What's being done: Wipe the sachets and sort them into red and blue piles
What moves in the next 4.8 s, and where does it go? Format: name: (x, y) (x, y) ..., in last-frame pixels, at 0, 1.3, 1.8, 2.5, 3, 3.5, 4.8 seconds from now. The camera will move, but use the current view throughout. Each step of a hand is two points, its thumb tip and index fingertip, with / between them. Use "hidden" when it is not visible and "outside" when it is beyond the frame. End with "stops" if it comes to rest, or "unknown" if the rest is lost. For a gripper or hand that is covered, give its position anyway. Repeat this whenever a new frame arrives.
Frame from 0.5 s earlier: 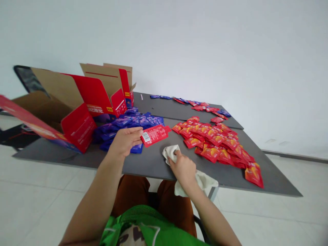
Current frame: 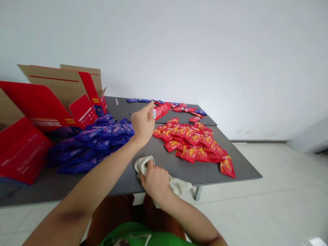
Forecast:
white cloth: (159, 176) (152, 159) hidden hidden hidden (153, 154) (151, 176)
blue sachet: (132, 100) (132, 100) (132, 100) (132, 100) hidden hidden (148, 155)
right hand: (142, 173)/(149, 166) (149, 158)/(150, 148) unknown

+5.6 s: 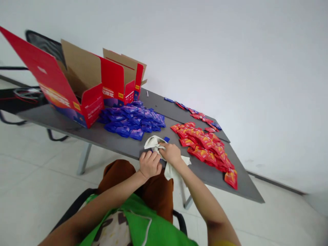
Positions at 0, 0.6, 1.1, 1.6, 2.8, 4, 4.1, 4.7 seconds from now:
white cloth: (164, 154) (168, 155) (176, 153) (167, 153) (165, 159) (175, 158) stops
blue sachet: (163, 143) (161, 158) (162, 149) (165, 136) (156, 156) (135, 97) (135, 89) hidden
left hand: (159, 161)/(158, 161) (160, 160)/(159, 159) (164, 152)/(158, 145) (161, 145)/(162, 143) (158, 151)/(163, 147) (127, 92)/(126, 89) (130, 92)/(129, 86) (130, 103)/(133, 103)
right hand: (161, 149)/(159, 143) (162, 145)/(165, 146) (172, 136)/(175, 140) (166, 150)/(165, 151) (159, 142)/(161, 143) (170, 143)/(173, 146) (170, 143)/(173, 146) (169, 146)/(171, 146)

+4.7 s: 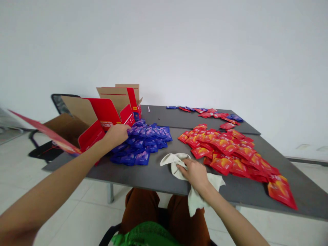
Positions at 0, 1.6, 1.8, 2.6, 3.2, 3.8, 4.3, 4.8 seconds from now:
white cloth: (191, 178) hidden hidden (174, 161) (191, 181) (175, 179) (175, 177) (182, 173)
red sachet: (185, 109) (185, 109) (187, 110) (187, 105) (168, 165) (165, 179) (167, 174) (169, 169)
left hand: (126, 131)/(130, 129) (185, 112)/(186, 109) (186, 115)/(188, 112) (183, 108)/(184, 104) (168, 165)/(171, 163) (167, 174)/(169, 171) (164, 173)/(169, 170) (164, 174)/(169, 173)

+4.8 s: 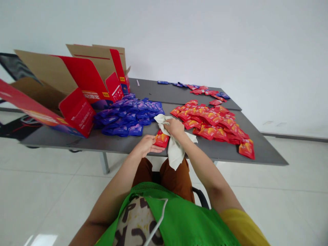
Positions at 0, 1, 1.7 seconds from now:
white cloth: (174, 142) (178, 132) (176, 145)
left hand: (159, 142)/(162, 141) (157, 137)/(159, 137) (161, 150)/(163, 152)
right hand: (164, 125)/(165, 123) (174, 123)/(174, 119) (165, 131)/(167, 130)

